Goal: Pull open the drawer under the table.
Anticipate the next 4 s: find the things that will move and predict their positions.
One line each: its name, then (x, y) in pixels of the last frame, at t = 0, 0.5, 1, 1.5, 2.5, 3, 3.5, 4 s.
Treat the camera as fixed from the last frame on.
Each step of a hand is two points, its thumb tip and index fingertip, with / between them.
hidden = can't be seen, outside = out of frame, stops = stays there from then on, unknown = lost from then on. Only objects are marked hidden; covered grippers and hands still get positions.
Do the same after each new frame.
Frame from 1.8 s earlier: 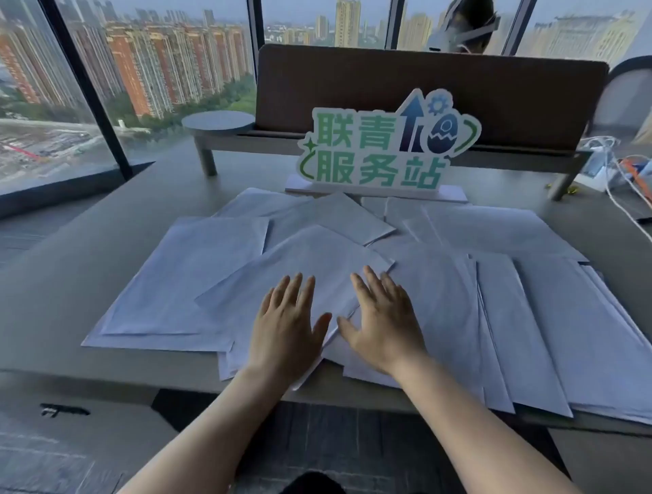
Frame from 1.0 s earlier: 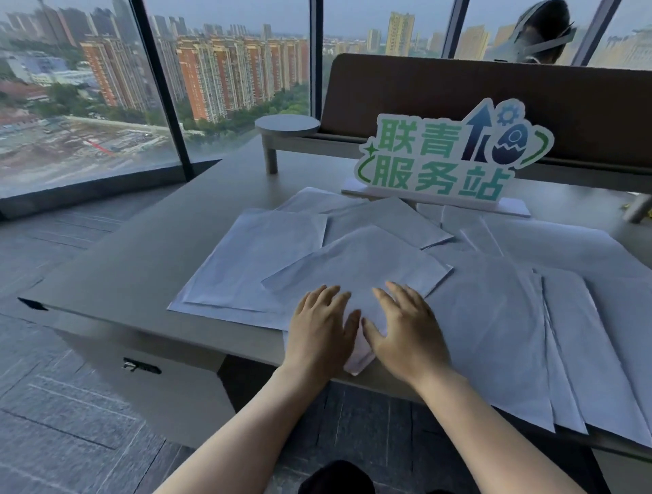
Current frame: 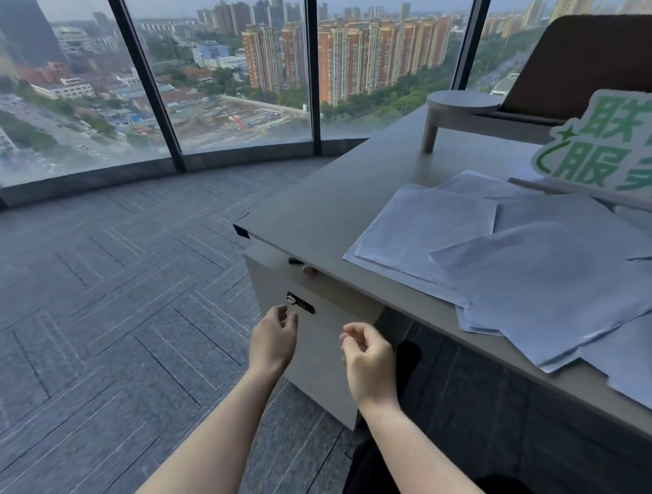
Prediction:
grey desk drawer: (309, 314) (307, 314) (306, 312) (304, 316) (246, 388) (228, 407) (220, 414) (224, 419)
left hand: (293, 313)/(286, 308) (292, 304)/(296, 312) (293, 300)/(298, 308) (292, 305)/(293, 309) (182, 409)/(190, 415) (147, 436)/(162, 439) (137, 447)/(149, 451) (144, 397)/(144, 384)
right hand: (347, 340)/(340, 333) (364, 344)/(370, 334) (364, 331)/(372, 332) (361, 336)/(368, 339) (249, 475)/(265, 480) outside outside (229, 473)/(231, 480)

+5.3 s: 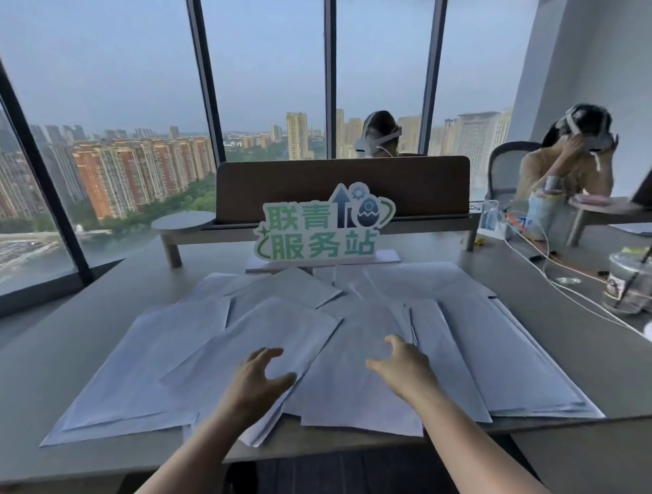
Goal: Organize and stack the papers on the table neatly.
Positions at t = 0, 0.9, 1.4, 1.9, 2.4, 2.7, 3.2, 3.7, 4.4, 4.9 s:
main stack of white paper: (362, 362) (370, 366) (392, 361) (394, 364) (405, 333) (383, 291) (359, 304) (355, 318) (384, 339) (377, 336)
fanned bunch of white sheets: (525, 354) (525, 354) (525, 354) (525, 354) (525, 354) (525, 354) (525, 354) (525, 354) (529, 341) (523, 337)
left hand: (293, 375)/(282, 349) (335, 376)/(324, 346) (347, 374)/(341, 351) (359, 381)/(351, 350) (355, 363)/(339, 341) (354, 318)/(335, 304) (334, 339)/(337, 349) (335, 344)/(338, 347) (365, 350)/(368, 347) (361, 349)/(362, 349)
right hand: (368, 358)/(388, 340) (393, 354)/(403, 353) (440, 353)/(441, 350) (429, 351)/(447, 339) (444, 324)/(451, 330) (430, 293)/(430, 287) (401, 316)/(397, 309) (483, 354)/(502, 345) (492, 369)/(530, 347) (503, 357)/(518, 341)

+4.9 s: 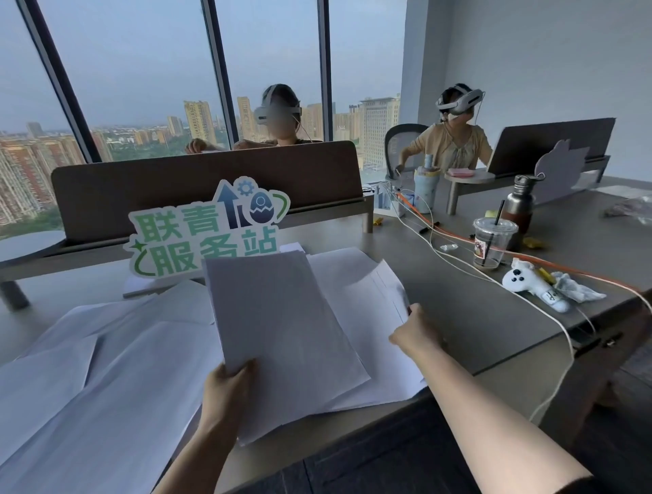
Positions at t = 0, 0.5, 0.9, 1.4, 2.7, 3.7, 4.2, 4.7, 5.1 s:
main stack of white paper: (283, 339) (228, 334) (198, 325) (243, 324) (189, 357) (184, 348) (160, 354) (155, 357) (159, 359)
fanned bunch of white sheets: (372, 336) (334, 275) (253, 249) (190, 328) hidden hidden hidden hidden hidden
thin bunch of white sheets: (341, 265) (341, 265) (341, 265) (341, 265) (341, 265) (341, 265) (303, 274) (302, 279) (294, 288)
left hand: (254, 364)/(255, 364) (206, 363)/(208, 361) (185, 362)/(192, 359) (207, 356)/(201, 346) (158, 403)/(160, 385) (137, 398)/(138, 388) (113, 392)/(116, 380) (113, 393)/(115, 386) (114, 393)/(115, 390)
right hand: (395, 335)/(407, 316) (383, 286)/(388, 281) (352, 260)/(355, 244) (302, 312)/(306, 300) (245, 329)/(270, 343) (263, 309)/(263, 322) (281, 308)/(294, 301) (301, 298)/(301, 299) (278, 331)/(291, 318)

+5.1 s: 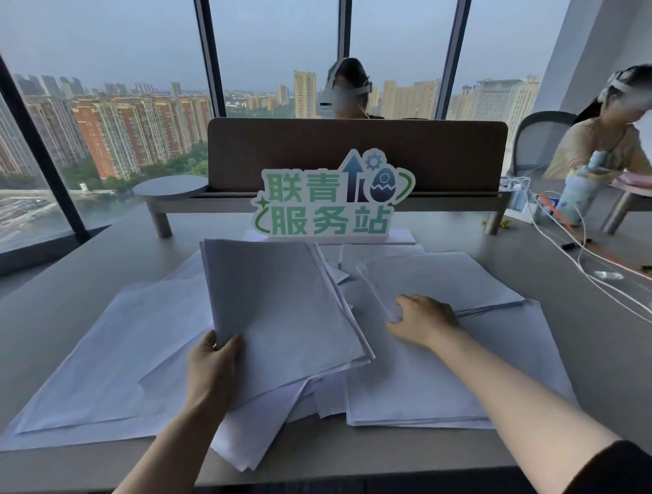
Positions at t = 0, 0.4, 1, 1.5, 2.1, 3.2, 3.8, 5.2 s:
main stack of white paper: (280, 318) (280, 319) (273, 325) (255, 338) (236, 359) (272, 333) (279, 335) (279, 319)
thin bunch of white sheets: (438, 284) (439, 283) (374, 257) (276, 267) (228, 349) hidden hidden hidden
bunch of white sheets: (407, 372) (407, 372) (407, 372) (407, 372) (407, 372) (414, 358) (407, 351) (462, 233)
left hand: (241, 337)/(243, 335) (242, 341)/(243, 332) (225, 351)/(228, 344) (200, 365)/(204, 360) (161, 363)/(193, 376) (237, 373)/(234, 352) (247, 380)/(246, 362) (249, 364)/(251, 341)
right hand: (390, 322)/(404, 311) (405, 318)/(403, 309) (402, 275)/(393, 269) (334, 283)/(324, 270) (312, 364)/(294, 380) (419, 353)/(456, 339) (434, 355)/(455, 347) (542, 248)/(558, 272)

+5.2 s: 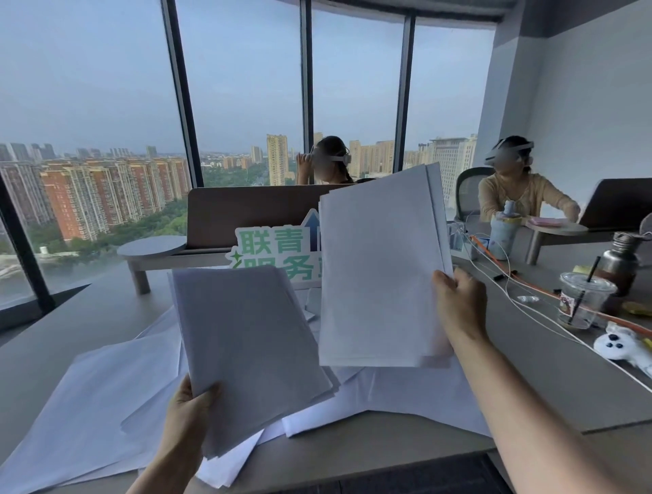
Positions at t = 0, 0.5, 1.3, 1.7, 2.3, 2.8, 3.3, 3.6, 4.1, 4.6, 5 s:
main stack of white paper: (250, 351) (279, 342) (291, 309) (284, 330) (252, 345) (250, 346) (249, 346) (251, 346) (252, 346) (248, 347) (246, 346)
bunch of white sheets: (382, 270) (331, 311) hidden hidden hidden hidden hidden hidden hidden hidden hidden
few white sheets: (360, 304) (360, 304) (360, 304) (360, 304) (360, 304) (359, 305) (353, 301) (352, 303) (354, 305) (355, 301) (340, 284)
left hand: (224, 393)/(225, 371) (247, 371)/(248, 357) (259, 364)/(253, 352) (260, 377)/(262, 385) (238, 379)/(240, 379) (236, 372)/(236, 373) stops
right hand: (440, 277)/(451, 293) (378, 310)/(390, 321) (341, 323)/(345, 301) (328, 348)/(325, 331) (379, 332)/(372, 331) (368, 325)/(363, 319) (356, 324)/(353, 328) (342, 325)/(344, 324) (341, 322)/(340, 325) (341, 307)/(338, 308) (357, 293)/(356, 291)

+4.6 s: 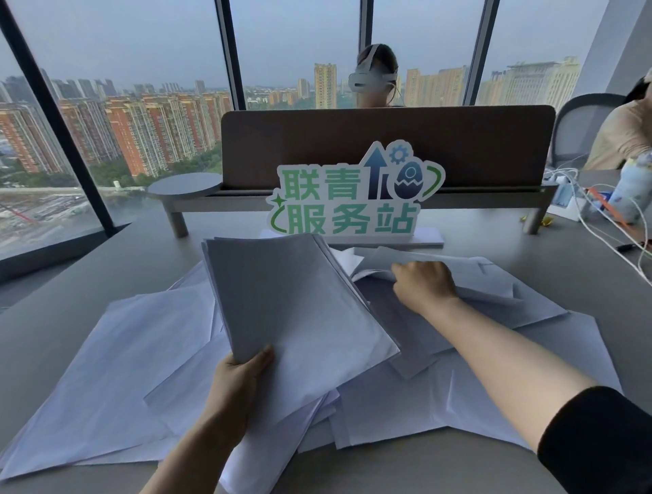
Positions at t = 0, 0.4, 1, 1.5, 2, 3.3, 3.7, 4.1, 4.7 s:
main stack of white paper: (290, 321) (288, 321) (279, 352) (235, 395) (300, 396) (264, 286) (259, 308) (260, 339) (262, 361)
few white sheets: (433, 273) (425, 252) (343, 392) (274, 457) (265, 460) hidden hidden hidden hidden
left hand: (274, 350)/(273, 349) (273, 355)/(272, 355) (263, 385)/(267, 373) (236, 364)/(257, 366) (258, 408)/(258, 385) (217, 342)/(215, 336) (228, 373)/(226, 377) (240, 381)/(238, 384) (237, 388)/(239, 395)
right hand: (410, 276)/(404, 277) (438, 263)/(436, 259) (341, 285)/(337, 290) (273, 336)/(272, 347) (259, 351)/(261, 366) (336, 295)/(345, 276) (312, 343)/(320, 315) (390, 322)/(387, 321) (447, 338)/(438, 339)

